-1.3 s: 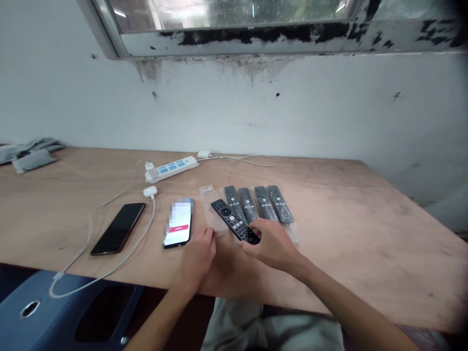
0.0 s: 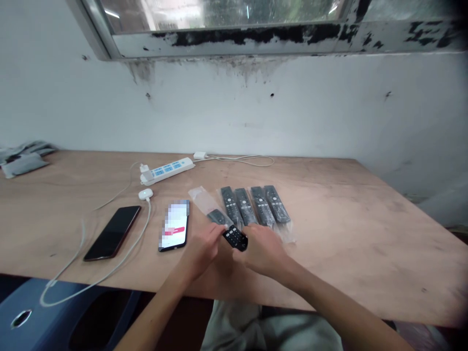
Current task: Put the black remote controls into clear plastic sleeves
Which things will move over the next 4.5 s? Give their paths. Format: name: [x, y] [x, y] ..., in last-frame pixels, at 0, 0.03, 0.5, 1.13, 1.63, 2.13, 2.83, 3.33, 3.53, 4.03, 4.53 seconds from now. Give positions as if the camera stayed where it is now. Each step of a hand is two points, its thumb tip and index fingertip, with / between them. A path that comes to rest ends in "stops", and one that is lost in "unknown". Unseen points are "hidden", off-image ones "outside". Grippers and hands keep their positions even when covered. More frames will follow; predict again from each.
black remote control: [227, 229] [226, 228] [225, 234] [223, 223] [216, 213] [218, 213] [222, 206] [237, 202] [250, 203] [258, 207] [258, 209]
clear plastic sleeve: [208, 209] [208, 209] [212, 211] [221, 221] [217, 216] [218, 223] [221, 217] [237, 213] [252, 214] [259, 215] [259, 212]
black remote control: [231, 206] [231, 206] [231, 206] [231, 206] [231, 206] [230, 206] [234, 201] [250, 199] [262, 200] [269, 204] [269, 204]
clear plastic sleeve: [233, 209] [233, 209] [233, 209] [233, 209] [233, 209] [233, 216] [235, 213] [252, 212] [266, 212] [271, 211] [271, 211]
black remote control: [245, 207] [245, 207] [245, 207] [245, 207] [245, 207] [245, 207] [246, 205] [262, 205] [274, 205] [283, 203] [282, 206]
clear plastic sleeve: [246, 210] [246, 210] [246, 210] [246, 210] [246, 210] [246, 210] [248, 218] [265, 217] [278, 216] [285, 211] [286, 216]
black remote control: [262, 206] [262, 206] [262, 206] [262, 206] [262, 206] [261, 207] [257, 204] [273, 202] [285, 202] [294, 203] [295, 207]
clear plastic sleeve: [264, 211] [264, 211] [264, 211] [264, 211] [264, 211] [264, 216] [260, 216] [276, 214] [289, 213] [297, 209] [299, 215]
black remote control: [276, 204] [276, 204] [276, 204] [276, 204] [276, 204] [274, 202] [269, 202] [285, 202] [298, 201] [308, 203] [308, 208]
clear plastic sleeve: [279, 214] [279, 214] [279, 214] [279, 214] [279, 214] [279, 214] [273, 212] [289, 212] [302, 210] [313, 212] [314, 218]
left hand: [216, 236]/[226, 233] [218, 237]/[229, 234] [215, 232]/[221, 232] [220, 249]/[230, 249] [215, 242]/[219, 237] [226, 203]/[219, 194] [243, 208]/[237, 196] [260, 206]/[252, 195] [273, 205]/[265, 194] [249, 199]/[247, 191] [220, 209]/[220, 201]
right hand: [240, 249]/[244, 249] [239, 247]/[243, 248] [235, 254]/[234, 224] [234, 246]/[232, 213] [224, 242]/[221, 213] [264, 204]/[270, 194] [248, 213]/[254, 200] [266, 212]/[270, 199] [279, 211]/[282, 199] [285, 207]/[284, 201] [255, 234]/[262, 237]

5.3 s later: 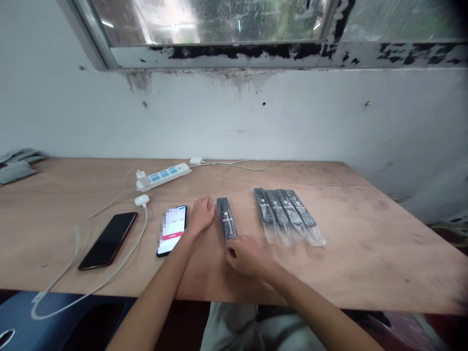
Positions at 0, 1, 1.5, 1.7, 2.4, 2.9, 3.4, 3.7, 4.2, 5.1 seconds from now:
black remote control: [227, 219] [226, 226] [228, 226] [228, 221] [231, 227] [229, 228] [245, 211] [233, 223] [224, 232] [221, 228]
clear plastic sleeve: [227, 222] [228, 231] [229, 228] [228, 221] [232, 218] [210, 195] [216, 211] [221, 228] [218, 224] [218, 221]
left hand: [213, 203]/[211, 198] [210, 203]/[211, 208] [210, 199]/[211, 205] [212, 190]/[213, 193] [224, 183]/[224, 183] [184, 154]/[184, 155] [192, 178]/[193, 182] [209, 197]/[210, 201] [210, 201]/[211, 206] [207, 198]/[207, 202]
right hand: [230, 252]/[232, 257] [240, 232]/[239, 236] [239, 240]/[240, 231] [236, 248]/[238, 231] [237, 253]/[236, 235] [240, 253]/[239, 238] [250, 244]/[252, 227] [242, 250]/[242, 241] [234, 251]/[237, 249] [262, 235]/[261, 239]

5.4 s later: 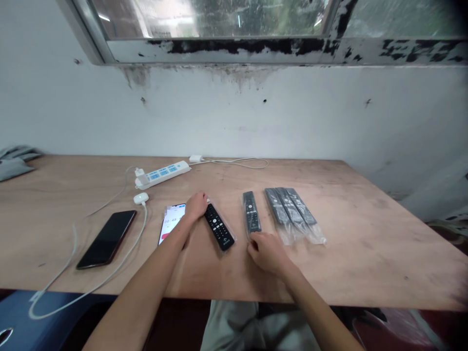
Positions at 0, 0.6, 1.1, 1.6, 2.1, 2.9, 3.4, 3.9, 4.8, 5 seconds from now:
black remote control: [252, 212] [234, 220] [235, 221] [235, 221] [235, 221] [243, 214] [245, 217] [242, 218] [245, 217] [268, 206]
clear plastic sleeve: [252, 214] [238, 227] [240, 228] [241, 228] [241, 226] [250, 216] [254, 218] [258, 213] [192, 154] [203, 169]
left hand: [206, 195]/[205, 199] [206, 192]/[205, 192] [222, 198]/[221, 203] [222, 200]/[220, 204] [221, 196]/[220, 201] [246, 182]/[245, 185] [255, 182]/[252, 185] [247, 175]/[246, 176] [142, 114]/[143, 117] [164, 142]/[165, 145]
right hand: [253, 244]/[253, 251] [248, 237]/[247, 242] [249, 234]/[250, 228] [249, 233]/[250, 229] [250, 232]/[250, 225] [242, 242]/[247, 227] [241, 241]/[246, 229] [241, 239]/[243, 229] [250, 244]/[252, 234] [264, 239]/[267, 225]

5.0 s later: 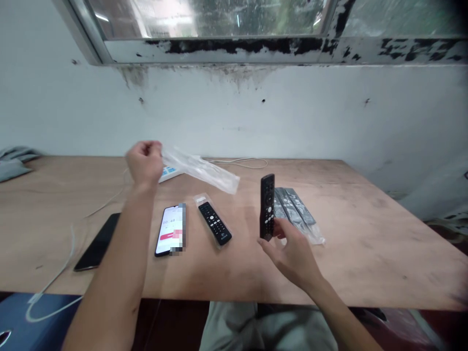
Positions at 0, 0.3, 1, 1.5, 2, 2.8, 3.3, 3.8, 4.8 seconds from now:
black remote control: [267, 207] [250, 213] [231, 225] [229, 215] stops
clear plastic sleeve: [200, 170] [230, 219] [227, 225] [229, 217] stops
black remote control: [279, 206] [279, 206] [279, 206] [279, 206] [271, 205] [241, 218] [244, 220] [245, 221] [259, 220]
clear plastic sleeve: [280, 210] [280, 210] [280, 210] [280, 210] [271, 208] [247, 226] [250, 228] [251, 226] [271, 210]
left hand: [161, 142]/[163, 146] [216, 185]/[217, 188] [215, 197]/[217, 199] [210, 192]/[212, 194] [209, 191]/[210, 194] [210, 186]/[210, 186] [233, 198]/[231, 202] [232, 197]/[230, 201] [263, 174]/[259, 178]
right hand: [263, 240]/[266, 226] [256, 245]/[258, 234] [239, 244]/[244, 240] [260, 226]/[266, 228] [270, 231]/[269, 236] [260, 234]/[258, 234] [262, 235]/[263, 224] [263, 235]/[263, 225] [258, 243]/[261, 231]

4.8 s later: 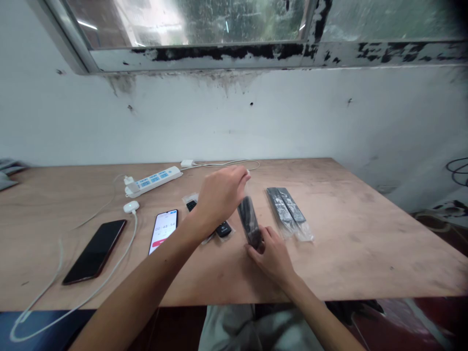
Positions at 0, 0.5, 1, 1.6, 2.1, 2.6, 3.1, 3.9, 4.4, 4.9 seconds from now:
black remote control: [249, 221] [248, 221] [276, 205] [243, 220] [234, 224] stops
clear plastic sleeve: [248, 212] [242, 201] [219, 183] [231, 220] [228, 217] [235, 222] stops
black remote control: [279, 206] [279, 206] [279, 206] [279, 206] [279, 206] [279, 206] [256, 213] [249, 221] [251, 224] [255, 216]
clear plastic sleeve: [283, 214] [283, 214] [283, 214] [283, 214] [283, 214] [283, 214] [256, 214] [251, 226] [252, 226] [255, 216]
left hand: [248, 176]/[246, 181] [243, 163]/[242, 169] [190, 158]/[192, 161] [221, 194]/[222, 200] [218, 195]/[219, 201] [216, 194]/[218, 198] [215, 193]/[216, 197] [238, 200]/[237, 203] [235, 199]/[234, 200] [244, 185]/[242, 188]
right hand: [251, 245]/[253, 233] [254, 247]/[256, 233] [271, 234]/[277, 224] [250, 244]/[255, 240] [238, 241]/[244, 238] [280, 225]/[287, 230] [267, 241]/[267, 249] [263, 233]/[262, 227] [264, 233]/[262, 227] [260, 238]/[263, 226]

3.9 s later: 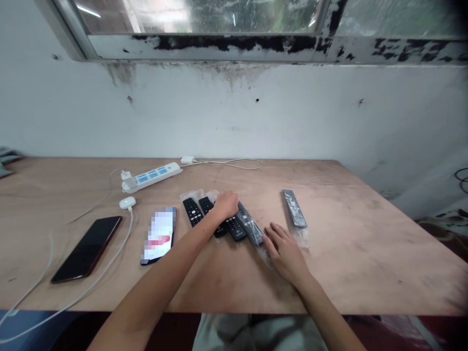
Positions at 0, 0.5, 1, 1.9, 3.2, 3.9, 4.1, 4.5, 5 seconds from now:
black remote control: [249, 223] [252, 226] [256, 220] [260, 223] [257, 221] [252, 224] stops
clear plastic sleeve: [252, 229] [253, 229] [257, 220] [269, 208] [245, 222] [251, 225] stops
black remote control: [294, 208] [294, 208] [294, 208] [294, 208] [294, 208] [294, 208] [295, 209] [269, 218] [264, 222]
clear plastic sleeve: [296, 217] [296, 217] [296, 217] [296, 217] [296, 217] [296, 217] [299, 212] [272, 221] [270, 232]
left hand: [239, 201]/[237, 204] [236, 199]/[235, 201] [246, 186]/[244, 189] [262, 171]/[260, 174] [235, 194]/[236, 198] [233, 197]/[232, 201] [233, 197]/[233, 200] [231, 194]/[230, 198] [242, 195]/[242, 191]
right hand: [264, 238]/[263, 231] [265, 237]/[263, 231] [261, 243]/[264, 230] [262, 249]/[265, 231] [266, 247]/[268, 239] [297, 231]/[301, 236] [293, 232]/[291, 238] [286, 250]/[286, 256] [289, 231]/[283, 226]

